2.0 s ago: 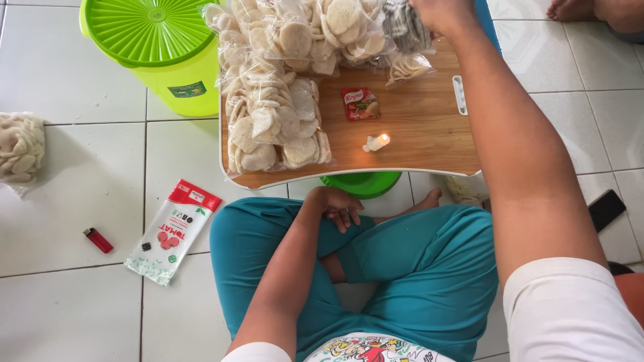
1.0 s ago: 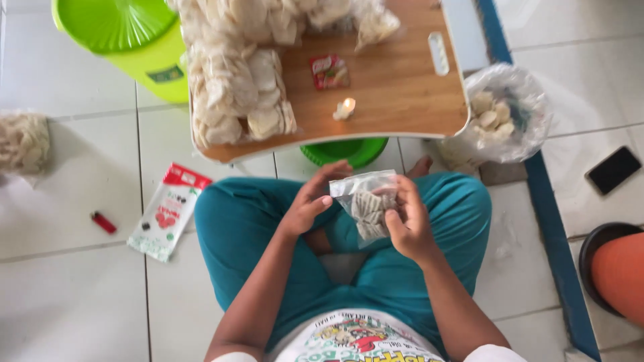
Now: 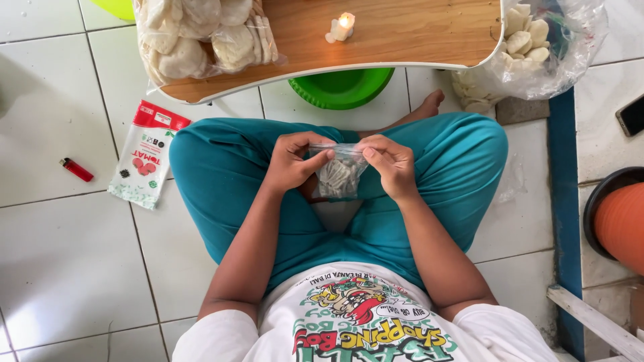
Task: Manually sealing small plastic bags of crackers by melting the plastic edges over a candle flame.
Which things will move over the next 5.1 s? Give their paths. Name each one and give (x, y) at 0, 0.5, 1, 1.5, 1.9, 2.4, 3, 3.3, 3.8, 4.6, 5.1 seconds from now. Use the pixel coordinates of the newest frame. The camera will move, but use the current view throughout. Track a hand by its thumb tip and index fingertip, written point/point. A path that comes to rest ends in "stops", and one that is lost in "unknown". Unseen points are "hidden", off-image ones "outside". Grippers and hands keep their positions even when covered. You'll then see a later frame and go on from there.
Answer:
small clear bag of gray crackers: (339, 174) (345, 165) (358, 164) (351, 167) (343, 169) (340, 166) (355, 99) (348, 71) (354, 43) (331, 49) (334, 45)
left hand: (333, 151)/(335, 143) (333, 146)/(333, 134) (332, 147)/(354, 157) (338, 163)/(342, 148) (325, 159)/(329, 153) (326, 159)/(327, 159) (320, 56)/(319, 74) (324, 27)/(313, 34) (325, 21)/(316, 13) (291, 43)/(282, 59) (297, 37)/(283, 55)
right hand: (364, 148)/(359, 147) (372, 150)/(378, 148) (386, 155)/(377, 156) (365, 156)/(364, 149) (359, 157)/(358, 157) (361, 156)/(360, 160) (395, 44)/(408, 41) (386, 26)/(382, 28) (382, 16)/(384, 9) (354, 15)/(376, 14) (355, 8)/(393, 11)

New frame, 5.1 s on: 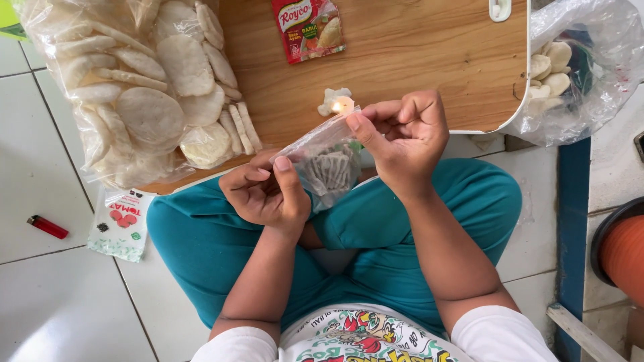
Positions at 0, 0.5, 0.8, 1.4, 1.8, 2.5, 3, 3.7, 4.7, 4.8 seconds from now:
small clear bag of gray crackers: (327, 166) (343, 163) (354, 167) (366, 169) (373, 173) (382, 180) (371, 177) (338, 178) (360, 177) (367, 179)
left hand: (279, 159)/(264, 181) (289, 151)/(284, 181) (298, 139)/(294, 180) (310, 128)/(301, 171) (320, 123)/(309, 167) (341, 125)/(325, 156) (324, 124)/(309, 154) (282, 128)/(267, 175) (306, 120)/(294, 167) (314, 118)/(300, 165)
right hand: (352, 116)/(400, 121) (370, 107)/(422, 113) (383, 104)/(435, 111) (401, 105)/(451, 115) (410, 111)/(465, 122) (442, 126)/(491, 138) (420, 116)/(468, 127) (363, 109)/(414, 112) (395, 109)/(445, 121) (406, 114)/(457, 127)

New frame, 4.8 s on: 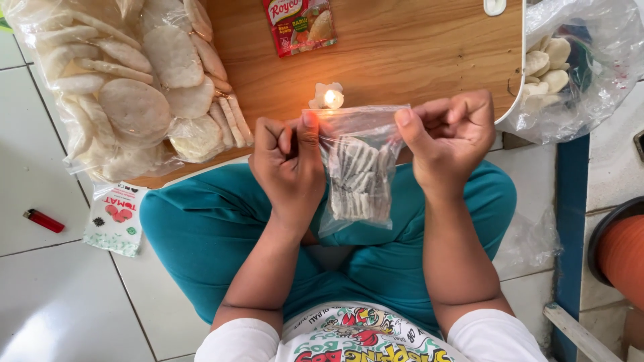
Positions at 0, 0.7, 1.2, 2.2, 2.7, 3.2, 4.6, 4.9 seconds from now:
small clear bag of gray crackers: (358, 172) (333, 273) (333, 204) (352, 166) (342, 161) (344, 159) (313, 173) (317, 171)
left hand: (305, 109)/(290, 156) (356, 190)/(336, 179) (359, 212)/(356, 180) (322, 154)/(324, 146) (312, 143)/(308, 131) (302, 131)/(304, 122) (265, 140)/(256, 141) (267, 140)/(259, 143)
right hand: (399, 106)/(451, 120) (362, 239)/(355, 240) (343, 197)/(355, 204) (381, 130)/(376, 135) (372, 126)/(370, 128) (392, 105)/(384, 101) (352, 105)/(353, 116) (354, 106)/(356, 116)

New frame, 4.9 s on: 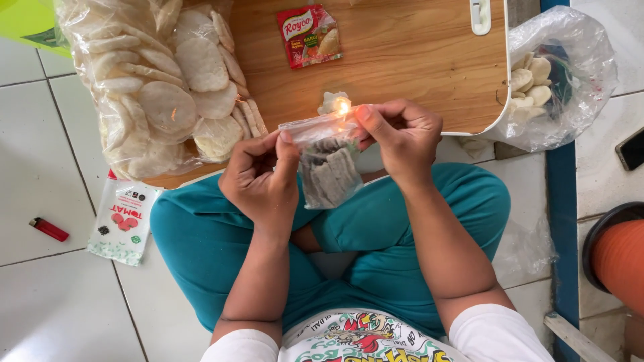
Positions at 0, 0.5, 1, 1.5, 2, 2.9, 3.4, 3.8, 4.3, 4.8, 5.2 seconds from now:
small clear bag of gray crackers: (328, 165) (375, 165) (337, 162) (333, 162) (388, 213) (365, 216) (344, 185) (352, 169) (364, 160) (362, 156) (351, 154)
left hand: (284, 135)/(276, 139) (338, 122)/(332, 126) (293, 128)/(287, 137) (287, 130)/(281, 135) (352, 146)/(353, 150) (377, 201)/(371, 176) (328, 160)/(327, 154) (329, 153)/(323, 149) (341, 138)/(334, 136) (332, 131)/(332, 132) (314, 129)/(313, 128)
right hand: (361, 107)/(362, 117) (416, 108)/(418, 115) (370, 102)/(375, 111) (367, 104)/(371, 114) (428, 198)/(433, 186) (371, 192)/(375, 195) (371, 159)/(367, 164) (391, 125)/(390, 134) (412, 100)/(406, 118) (416, 107)/(408, 113) (393, 110)/(392, 113)

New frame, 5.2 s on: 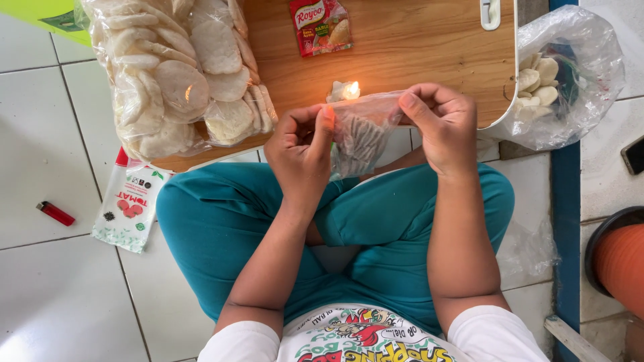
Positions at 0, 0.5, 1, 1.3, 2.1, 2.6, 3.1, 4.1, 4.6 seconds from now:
small clear bag of gray crackers: (360, 136) (335, 150) (363, 143) (390, 144) (328, 153) (373, 144) (374, 139) (397, 262) (454, 305)
left hand: (325, 108)/(324, 108) (294, 122)/(288, 127) (321, 110)/(313, 117) (351, 100)/(342, 111) (282, 117)/(277, 143) (329, 103)/(318, 125) (332, 101)/(319, 124) (358, 262)/(334, 209) (444, 310)/(441, 289)
right hand: (403, 94)/(401, 98) (366, 97)/(367, 103) (399, 89)/(398, 95) (436, 93)/(435, 98) (359, 94)/(362, 102) (408, 85)/(408, 92) (413, 85)/(414, 91) (437, 228)/(449, 221) (521, 262)/(497, 245)

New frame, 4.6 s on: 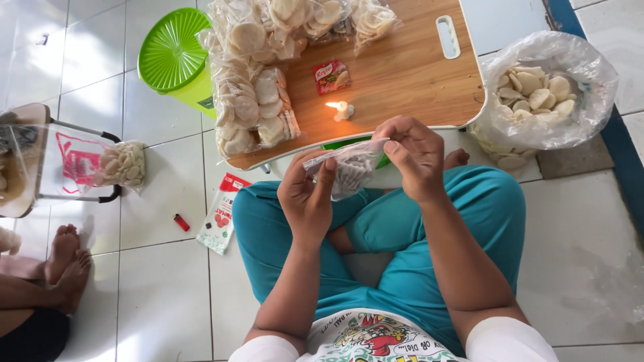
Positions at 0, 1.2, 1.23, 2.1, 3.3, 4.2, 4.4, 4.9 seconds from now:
small clear bag of gray crackers: (348, 171) (292, 234) (290, 234) (323, 230) (323, 227) (336, 190) (414, 59) outside
left hand: (329, 159)/(332, 153) (295, 212)/(294, 210) (294, 212)/(292, 211) (321, 201)/(329, 201) (329, 194)/(334, 206) (320, 175)/(342, 169) (345, 178)/(359, 180) (347, 176)/(357, 173)
right hand: (385, 140)/(381, 140) (294, 212)/(296, 211) (292, 213)/(293, 212) (340, 213)/(335, 207) (323, 219)/(337, 210) (338, 190)/(351, 174) (411, 67)/(439, 55) outside

